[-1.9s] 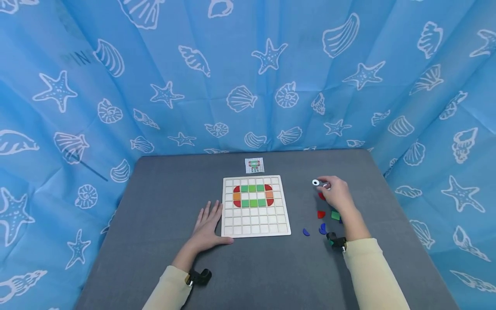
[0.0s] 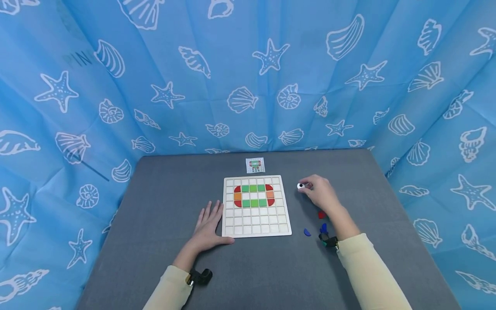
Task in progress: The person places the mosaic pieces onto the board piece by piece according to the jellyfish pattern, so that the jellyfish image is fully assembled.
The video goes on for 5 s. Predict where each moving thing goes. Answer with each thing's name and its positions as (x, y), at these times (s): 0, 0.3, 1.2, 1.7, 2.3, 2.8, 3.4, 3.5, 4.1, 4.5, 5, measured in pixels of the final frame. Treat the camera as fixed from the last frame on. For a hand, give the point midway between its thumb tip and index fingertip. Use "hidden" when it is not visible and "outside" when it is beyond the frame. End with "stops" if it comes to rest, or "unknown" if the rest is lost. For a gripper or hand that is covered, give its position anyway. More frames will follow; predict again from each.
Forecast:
white googly eye piece: (300, 186) (291, 188) (263, 193) stops
white googly eye piece: (316, 182) (316, 182) (316, 182) (316, 182) (316, 182) (316, 182) (316, 182) (316, 183) (317, 183) (311, 179) (293, 182)
right hand: (305, 187) (294, 188) (267, 194) (263, 195) (268, 191) (292, 182) (316, 180) (318, 181) (322, 184) (316, 179) (298, 182)

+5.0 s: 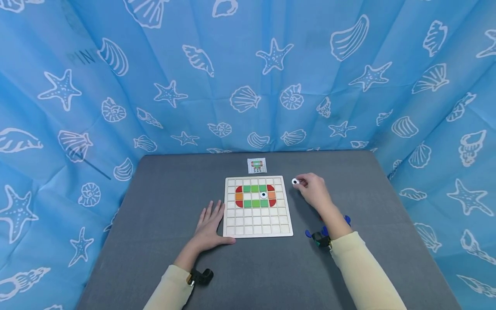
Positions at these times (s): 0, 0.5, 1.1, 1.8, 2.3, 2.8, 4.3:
white googly eye piece: (295, 182) (275, 186) (252, 195) (247, 195) stops
right hand: (301, 182) (280, 187) (255, 195) (250, 197) (253, 193) (266, 193) (338, 216)

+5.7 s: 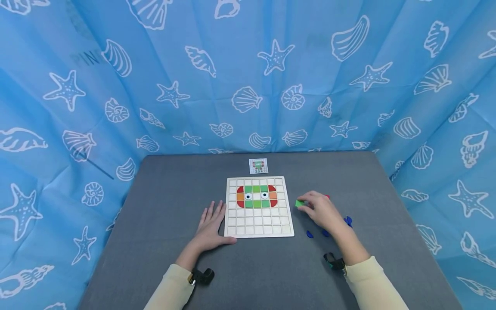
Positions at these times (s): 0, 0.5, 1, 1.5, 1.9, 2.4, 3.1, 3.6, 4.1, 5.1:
green square tile: (299, 203) (276, 204) (260, 208) (257, 213) stops
right hand: (302, 204) (279, 206) (263, 210) (260, 214) (260, 213) (263, 210) (294, 207) (319, 208) (329, 215) (327, 211)

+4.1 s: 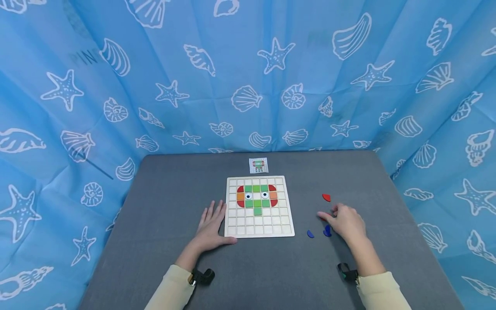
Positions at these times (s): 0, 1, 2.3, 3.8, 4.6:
red quarter-circle tile: hidden (326, 210) (276, 209) (266, 211) (266, 211)
right hand: (330, 215) (328, 212) (279, 211) (277, 207) (311, 196)

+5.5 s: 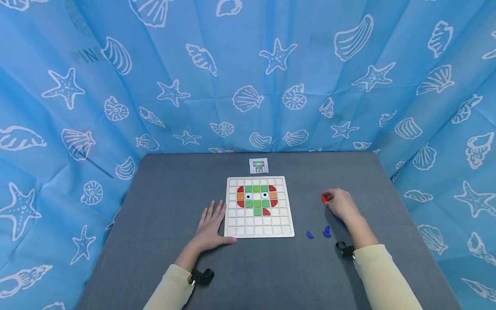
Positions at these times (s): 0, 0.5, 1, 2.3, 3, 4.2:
red quarter-circle tile: (325, 198) (323, 201) (323, 200) (277, 201) (255, 209) (250, 213)
right hand: (328, 199) (327, 200) (327, 202) (283, 201) (259, 209) (258, 209)

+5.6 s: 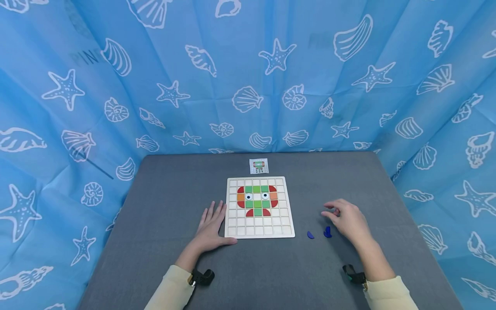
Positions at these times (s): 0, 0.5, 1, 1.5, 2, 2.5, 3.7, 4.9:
blue semicircle tile: hidden hidden (348, 220) (341, 217) (334, 213) (329, 215) (290, 215) (268, 219)
right hand: (328, 211) (346, 214) (351, 221) (350, 220) (338, 216) (333, 218) (293, 217) (270, 221)

